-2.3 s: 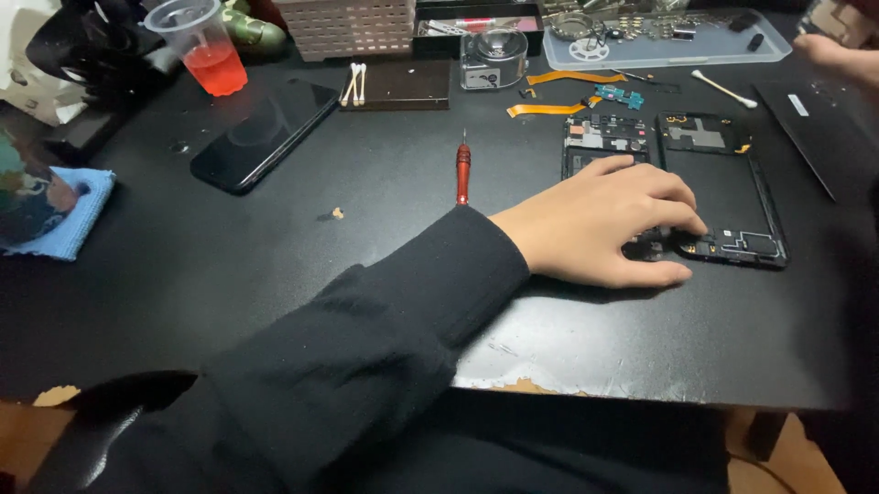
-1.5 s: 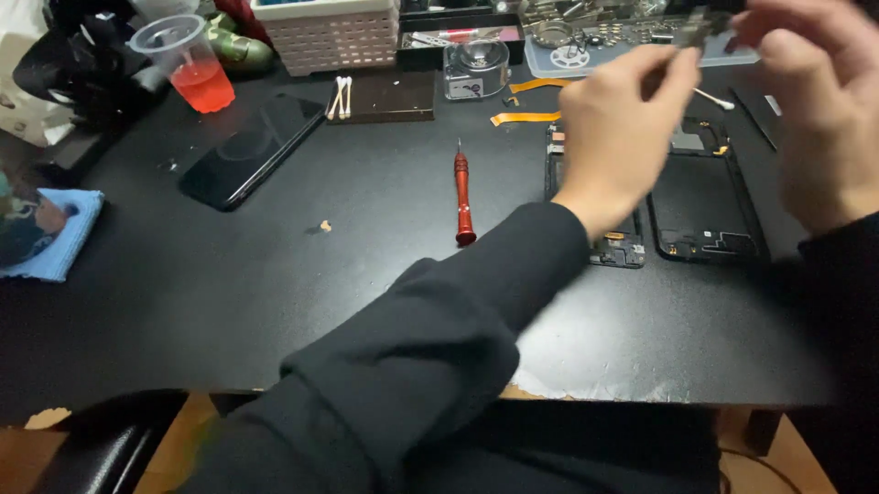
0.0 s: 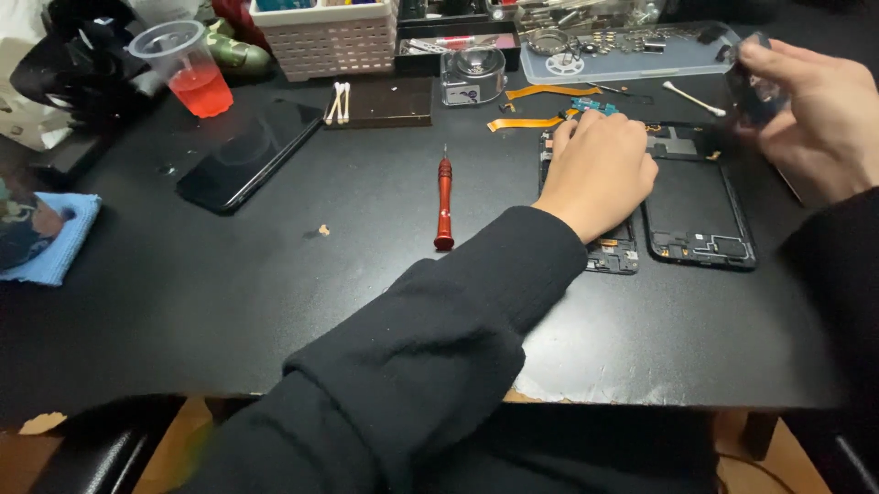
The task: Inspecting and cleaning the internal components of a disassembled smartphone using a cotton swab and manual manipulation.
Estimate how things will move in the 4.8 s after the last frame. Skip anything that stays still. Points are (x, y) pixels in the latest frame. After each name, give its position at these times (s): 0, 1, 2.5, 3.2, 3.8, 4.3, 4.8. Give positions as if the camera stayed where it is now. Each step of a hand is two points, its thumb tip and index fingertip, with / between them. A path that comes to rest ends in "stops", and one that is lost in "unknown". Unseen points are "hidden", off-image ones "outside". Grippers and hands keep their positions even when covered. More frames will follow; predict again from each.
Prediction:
phone motherboard with metal shields: (754, 85) (679, 140) stops
left hand: (633, 157)/(622, 176) (642, 154)/(640, 143) (649, 157)/(658, 140) (638, 166)/(676, 133) (644, 171)/(676, 149) stops
right hand: (735, 53)/(745, 43) (665, 126)/(666, 113) (714, 145)/(702, 120) (735, 116)/(722, 97) (720, 121)/(715, 124) (724, 119)/(713, 122) (736, 99)/(716, 103)

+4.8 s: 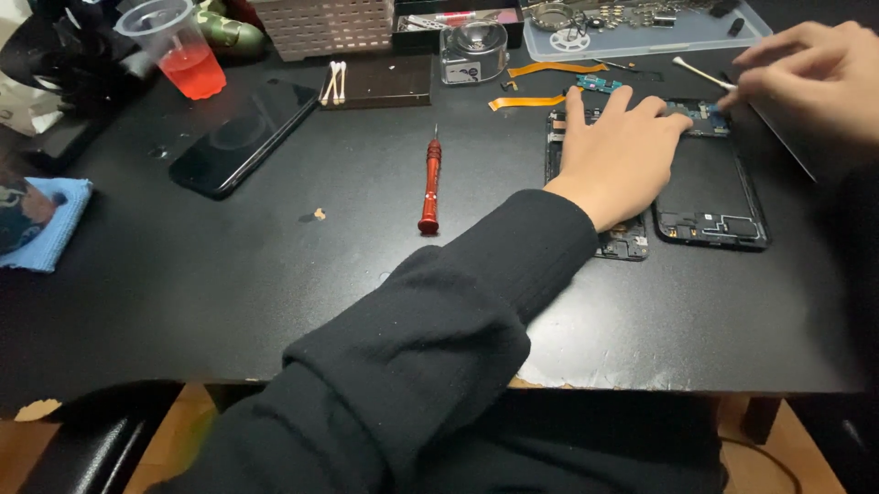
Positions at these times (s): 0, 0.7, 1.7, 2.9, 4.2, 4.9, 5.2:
phone motherboard with metal shields: (695, 119) (695, 122) (699, 120) (692, 66) outside outside (655, 4)
glossy dark phone back cover: (813, 156) (816, 150) (768, 106) stops
left hand: (648, 151)/(687, 126) (650, 155)/(693, 117) (673, 100)/(695, 53) (680, 150)/(647, 116) outside/(601, 57) outside/(608, 62) outside/(609, 46)
right hand: (750, 74)/(728, 79) (731, 125)/(737, 119) (724, 97)/(736, 79) (749, 87)/(716, 51) (708, 20)/(706, 18) outside/(718, 14) (700, 17)/(692, 8)

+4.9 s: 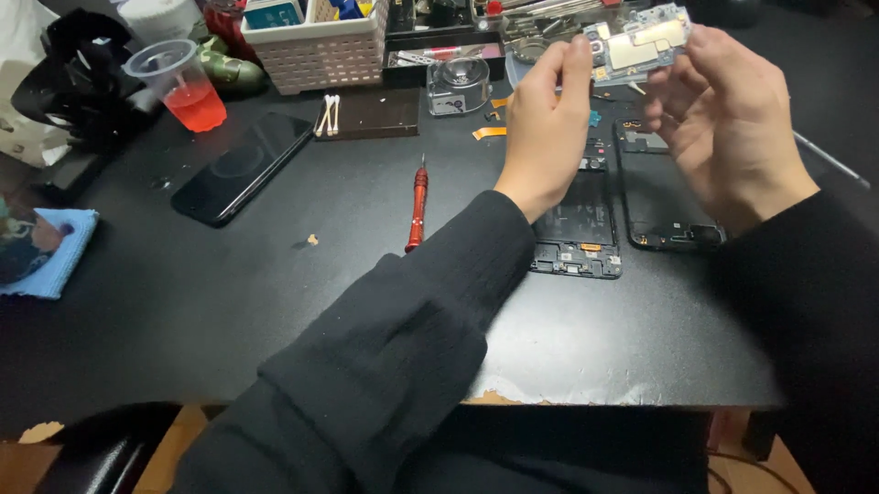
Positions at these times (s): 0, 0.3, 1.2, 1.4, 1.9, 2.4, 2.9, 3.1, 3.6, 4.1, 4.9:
phone motherboard with metal shields: (637, 44) (611, 46) (458, 50) (421, 42) (451, 55) (460, 70) (463, 63) (462, 61) (486, 69) (561, 64) (638, 133)
tiny black camera module: hidden hidden hidden hidden (538, 122) (520, 78) (674, 44) (670, 47) (565, 113) hidden hidden
left hand: (580, 46)/(572, 97) (586, 39)/(573, 84) (447, 49)/(458, 46) (422, 21)/(431, 21) (447, 36)/(440, 9) (461, 45)/(458, 44) (466, 57)/(462, 58) (464, 57)/(460, 61) (483, 63)/(486, 64) (546, 70)/(580, 76) (652, 272)/(652, 220)
right hand: (684, 35)/(666, 55) (653, 57)/(648, 48) (574, 121)/(591, 104) (611, 80)/(611, 77) (547, 129)/(540, 122) (525, 75)/(530, 71) (683, 37)/(693, 33) (675, 43)/(681, 36) (572, 109)/(574, 107) (598, 36)/(588, 28) (638, 152)/(638, 115)

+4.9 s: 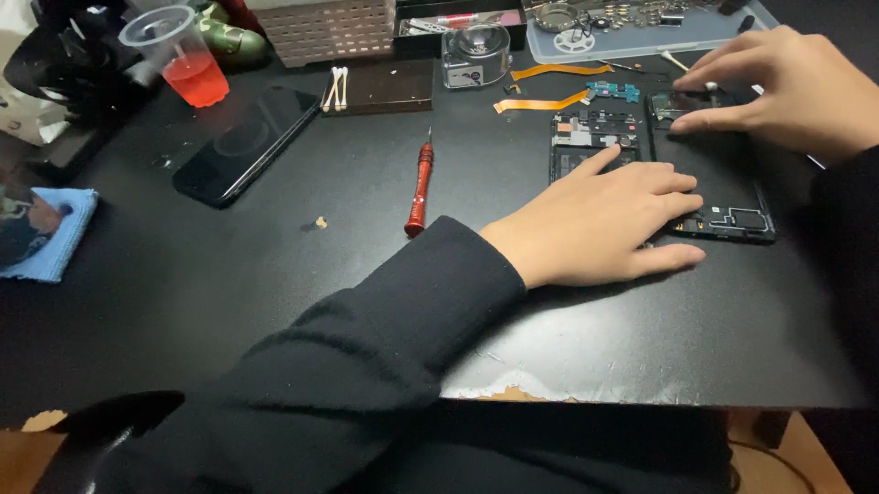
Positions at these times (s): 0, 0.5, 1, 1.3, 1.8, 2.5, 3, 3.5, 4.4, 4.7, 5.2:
phone motherboard with metal shields: (687, 106) (678, 113) (676, 114) (681, 114) (671, 114) stops
small teal circuit board: (614, 92) (614, 92) (614, 92) (614, 92) (614, 92) (593, 97) (590, 130) (587, 125) (595, 82) (596, 94) (594, 128)
phone display chassis with battery bay: (593, 148) (593, 148) (593, 148) (593, 148) (593, 148) (596, 188) stops
black plastic phone midframe: (714, 167) (709, 172) (707, 171) (712, 171) (686, 183) stops
left hand: (698, 260)/(696, 203) (692, 248)/(698, 209) (683, 233)/(693, 220) (684, 233)/(694, 221) (611, 114)/(612, 97) (584, 165)/(553, 144) (573, 156)/(557, 120) (576, 156)/(555, 135) (597, 90)/(599, 85) (583, 77)/(596, 76) (607, 151)/(591, 106)
right hand: (679, 127)/(680, 87) (684, 127)/(676, 104) (693, 128)/(681, 103) (696, 126)/(683, 106) (694, 73)/(685, 61) (614, 97)/(628, 85) (614, 134)/(622, 120) (613, 126)/(626, 112) (623, 85)/(618, 37) (630, 74)/(638, 48) (616, 116)/(622, 110)

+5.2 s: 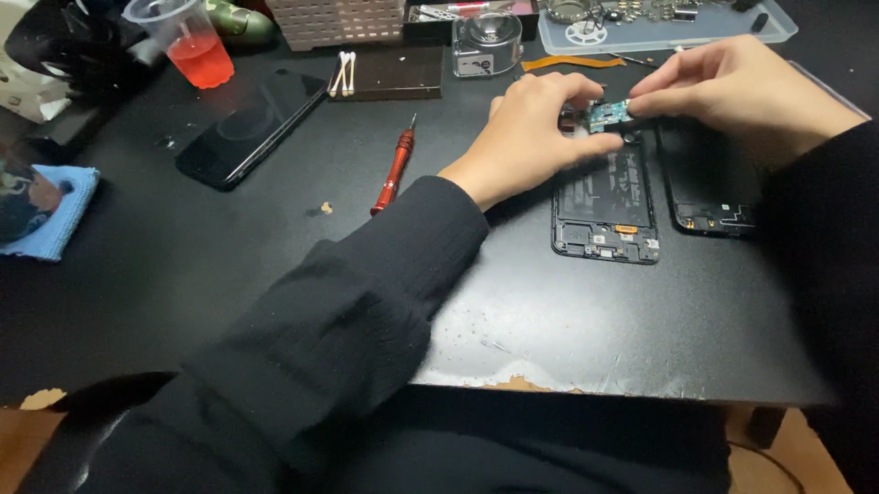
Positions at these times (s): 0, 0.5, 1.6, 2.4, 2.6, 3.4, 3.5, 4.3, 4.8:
small teal circuit board: (611, 114) (609, 118) (603, 121) (644, 76) stops
phone display chassis with battery bay: (604, 184) (605, 183) (606, 182) (607, 196) (606, 201) stops
tiny black camera module: hidden hidden hidden (596, 101) (595, 101) (649, 67) (638, 73) (660, 60) hidden
left hand: (617, 143)/(602, 98) (620, 162)/(599, 125) (620, 159)/(595, 129) (626, 176)/(595, 92) (620, 177)/(589, 91) (622, 169)/(595, 97) (625, 131)/(601, 99) (531, 111)/(516, 137) (562, 107)/(547, 125)
right hand: (627, 108)/(633, 103) (621, 114)/(628, 111) (624, 128)/(625, 121) (636, 85)/(664, 67) (604, 89)/(624, 85) (654, 68)/(660, 64) (640, 72)/(646, 66) (657, 78)/(661, 61) (663, 81)/(674, 70)

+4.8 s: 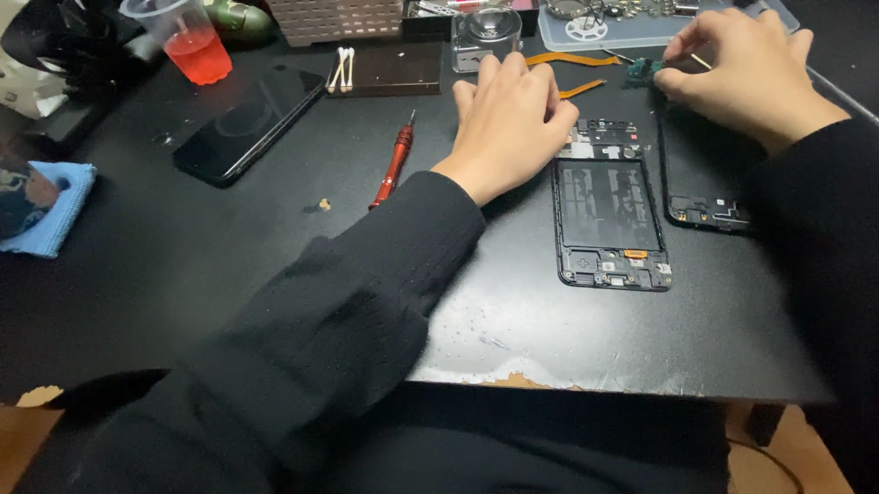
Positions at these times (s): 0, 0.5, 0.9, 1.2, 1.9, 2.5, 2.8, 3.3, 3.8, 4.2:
small teal circuit board: (643, 70) (651, 24) (650, 15) (646, 24) (668, 4) (711, 140) (728, 194) (720, 203) (677, 115) (622, 3)
phone display chassis with battery bay: (608, 202) (610, 205) (607, 201) (603, 189) (602, 144) (582, 117) (581, 120) (575, 133) stops
left hand: (560, 102)/(545, 121) (624, 180)/(582, 125) (609, 132)/(584, 140) (605, 157)/(555, 120) (604, 84)/(574, 20) (571, 24)/(576, 39) (557, 29)/(578, 46) (553, 45)/(552, 36) (553, 39)/(574, 41) (553, 36)/(573, 46)
right hand: (662, 76)/(673, 65) (668, 45)/(679, 24) (665, 41)/(678, 22) (658, 49)/(669, 32) (671, 25)/(674, 9) outside (660, 12)/(667, 10) (742, 222)/(719, 185) (685, 29)/(709, 11) (623, 28)/outside

